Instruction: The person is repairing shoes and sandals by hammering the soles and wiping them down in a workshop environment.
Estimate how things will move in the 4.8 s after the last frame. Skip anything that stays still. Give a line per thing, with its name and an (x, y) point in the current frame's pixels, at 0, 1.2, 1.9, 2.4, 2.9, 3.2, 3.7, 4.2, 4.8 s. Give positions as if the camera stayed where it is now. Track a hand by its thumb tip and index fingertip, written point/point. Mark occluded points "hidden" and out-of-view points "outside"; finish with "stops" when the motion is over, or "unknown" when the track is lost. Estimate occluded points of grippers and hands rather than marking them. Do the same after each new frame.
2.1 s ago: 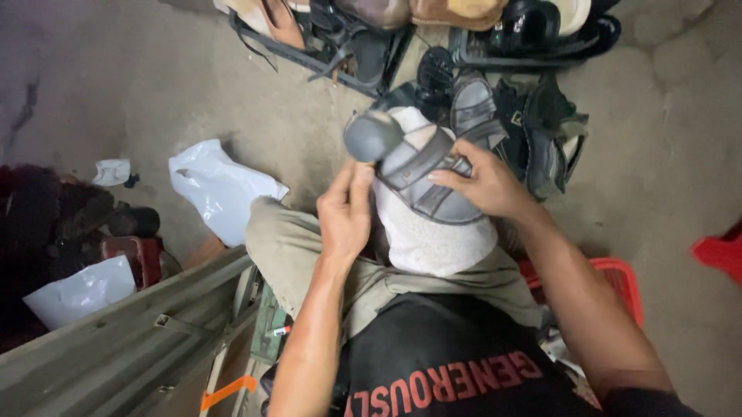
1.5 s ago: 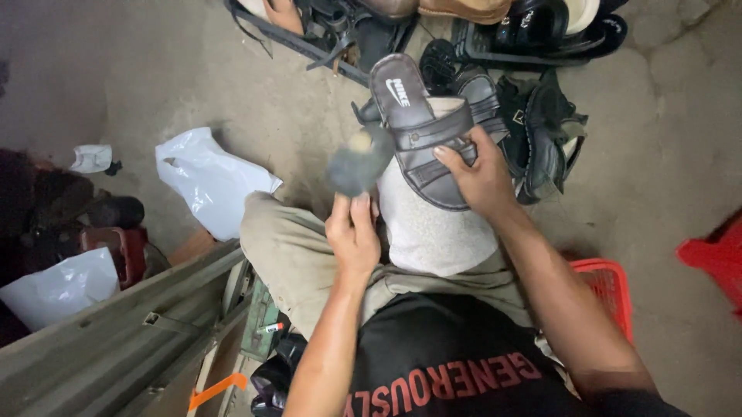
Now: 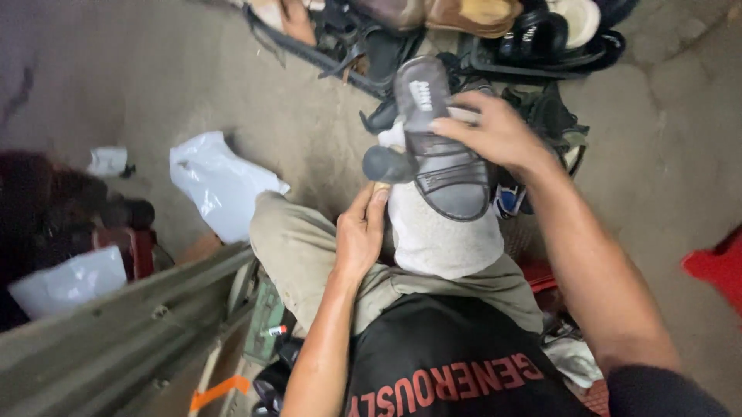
rubber mallet with wooden handle: (387, 168) (405, 177) (419, 188) (420, 191) (415, 175) (397, 154) (393, 150) (390, 173) (407, 184)
dark brown Nike slide sandal: (438, 139) (470, 114) (474, 124) (485, 130) (493, 123) (483, 116) (496, 120) (503, 125) (493, 136)
left hand: (382, 192)/(379, 175) (397, 204)/(396, 191) (414, 217)/(400, 196) (417, 225)/(401, 200) (411, 198)/(405, 183) (395, 179)/(390, 167) (390, 178)/(389, 199) (387, 201)/(392, 208) (402, 208)/(393, 190)
right hand: (428, 126)/(447, 105) (470, 120)/(493, 106) (521, 72)/(485, 67) (489, 101)/(484, 74) (514, 88)/(516, 63) (489, 78)/(494, 53) (509, 85)/(517, 57) (537, 91)/(546, 67) (610, 127)/(654, 120)

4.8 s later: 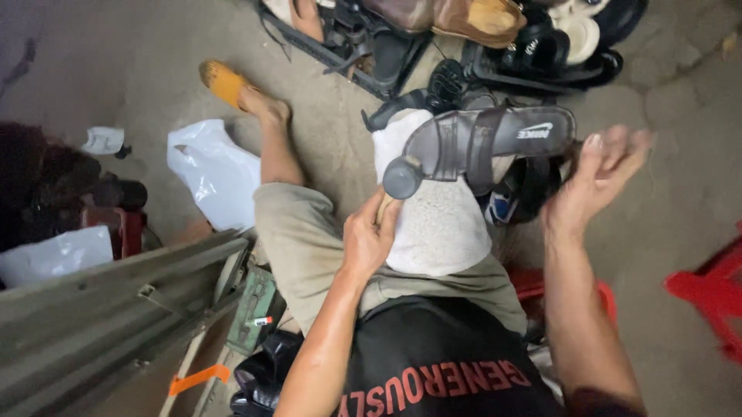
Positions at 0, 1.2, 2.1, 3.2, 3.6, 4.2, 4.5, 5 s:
rubber mallet with wooden handle: (400, 181) (369, 148) (379, 136) (356, 164) (390, 178) (356, 161) (348, 162) (359, 128)
dark brown Nike slide sandal: (487, 141) (433, 148) (440, 198) (435, 199) stops
left hand: (394, 204)/(386, 186) (369, 169)/(364, 151) (380, 162)/(371, 145) (358, 190)/(368, 208) (387, 201)/(386, 208) (360, 189)/(369, 201) (353, 192)/(363, 200) (360, 155)/(370, 154)
right hand: (597, 140)/(638, 136) (403, 174)/(416, 112) (415, 164)/(438, 158) (424, 159)/(448, 158) (421, 160)/(445, 157) (422, 160)/(444, 157) (419, 159)/(442, 154) (416, 158)/(438, 150)

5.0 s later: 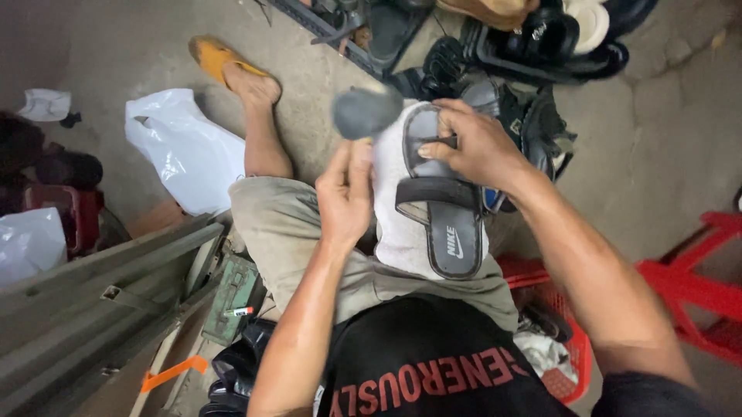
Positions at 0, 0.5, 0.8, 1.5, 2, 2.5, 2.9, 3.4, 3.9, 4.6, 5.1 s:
rubber mallet with wooden handle: (365, 116) (371, 150) (363, 165) (393, 171) (356, 183) (371, 163) (377, 155) (372, 151) (372, 153) (379, 169) (356, 125)
dark brown Nike slide sandal: (442, 191) (439, 192) (437, 194) (435, 181) (441, 175) (433, 170) (435, 166) (431, 165) (430, 165) (439, 150) (445, 142)
left hand: (365, 147)/(375, 145) (371, 178)/(376, 184) (365, 196)/(373, 215) (386, 194)/(380, 174) (384, 214)/(363, 204) (392, 185)/(378, 189) (414, 195)/(387, 172) (399, 173)/(380, 181) (409, 186)/(383, 179) (379, 195)/(368, 215) (356, 159)/(372, 180)
right hand: (424, 151)/(448, 143) (428, 151)/(455, 150) (431, 150)/(458, 150) (427, 134)/(453, 134) (420, 194)/(440, 161) (419, 188)/(451, 165) (425, 177)/(452, 161) (437, 187)/(461, 169) (427, 178)/(445, 170) (442, 157)/(456, 155) (446, 143)/(484, 97)

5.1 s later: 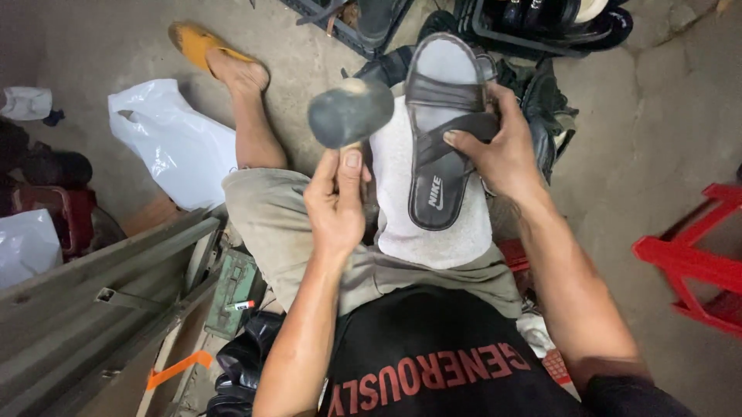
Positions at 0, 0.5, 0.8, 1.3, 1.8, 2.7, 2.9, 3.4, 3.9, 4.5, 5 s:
rubber mallet with wooden handle: (350, 117) (393, 137) (394, 132) (387, 149) (391, 146) (403, 172) (417, 176) (436, 205) (415, 174) (412, 165) (369, 142)
dark brown Nike slide sandal: (444, 131) (439, 138) (451, 111) (466, 92) (475, 67) (478, 74) (477, 72) (482, 81) (480, 83) (478, 92) (454, 166)
left hand: (351, 153)/(368, 174) (385, 165)/(383, 149) (383, 167)/(384, 156) (379, 186)/(369, 209) (382, 182)/(374, 198) (391, 200)/(387, 174) (402, 205)/(395, 175) (412, 229)/(411, 197) (402, 197)/(393, 165) (402, 193)/(390, 164) (370, 175)/(371, 201)
right hand: (446, 132)/(485, 82) (440, 138)/(478, 83) (457, 112)/(495, 64) (473, 89)/(511, 44) (482, 62)/(526, 23) (485, 77)/(538, 46) (481, 81)/(536, 50) (486, 91)/(542, 58) (485, 96)/(564, 55) (476, 145)/(434, 89) (419, 184)/(446, 126)

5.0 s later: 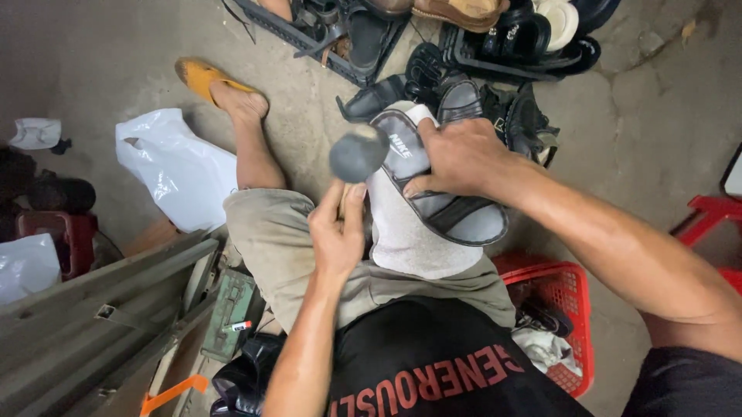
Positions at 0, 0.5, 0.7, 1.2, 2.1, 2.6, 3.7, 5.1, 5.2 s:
rubber mallet with wooden handle: (357, 158) (359, 149) (372, 149) (359, 135) (353, 146) (337, 153) (352, 164) (396, 175) (395, 177)
dark brown Nike slide sandal: (438, 177) (430, 170) (438, 160) (433, 154) (428, 131) (438, 131) (442, 90) (485, 128) (487, 131)
left hand: (359, 188)/(361, 212) (357, 184)/(363, 189) (367, 173)/(358, 157) (359, 171)/(366, 176) (364, 176)/(364, 177) (340, 181)/(353, 192) (354, 194)/(349, 219) (389, 198)/(377, 176) (389, 205)/(380, 179)
right hand: (407, 195)/(429, 141) (409, 173)/(445, 160) (422, 159)/(461, 148) (418, 153)/(459, 144) (411, 126)/(450, 116) (427, 124)/(467, 120) (434, 77)/(472, 83) (486, 128)/(495, 116) (488, 127)/(494, 115)

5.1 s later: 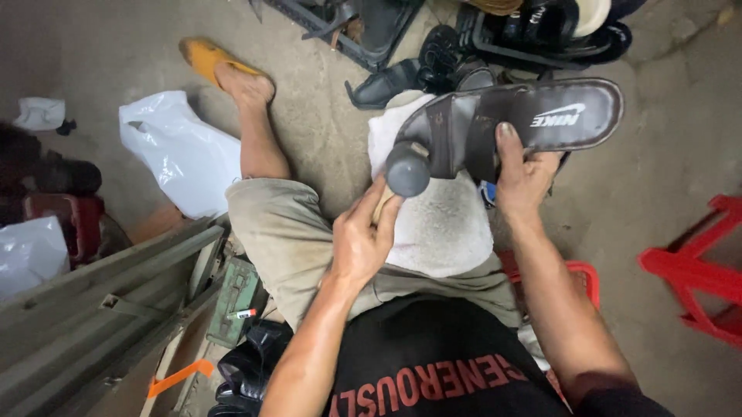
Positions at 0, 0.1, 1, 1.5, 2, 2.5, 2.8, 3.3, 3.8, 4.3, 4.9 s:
rubber mallet with wooden handle: (407, 173) (405, 175) (377, 135) (375, 148) (389, 127) (388, 130) (380, 176) (364, 161) (401, 161) (401, 177) (418, 200)
dark brown Nike slide sandal: (504, 125) (507, 128) (486, 119) (456, 121) (448, 138) (445, 149) (441, 149) (408, 163) (397, 166) (394, 167) (403, 166)
left hand: (398, 197)/(386, 173) (398, 205)/(389, 177) (378, 169)/(373, 189) (372, 175)/(364, 163) (380, 163)/(373, 145) (378, 164)/(367, 144) (370, 207)/(362, 188) (353, 201)/(363, 180) (388, 191)/(379, 168) (390, 214)/(393, 210) (403, 227)/(399, 202)
right hand: (506, 125)/(515, 112) (508, 124)/(515, 111) (489, 112)/(490, 104) (475, 104)/(493, 100) (492, 114)/(495, 123) (483, 132)/(493, 133) (486, 137)/(496, 137) (427, 159)/(459, 139) (463, 145)/(456, 189) (468, 149)/(459, 181) (500, 173)/(496, 202)

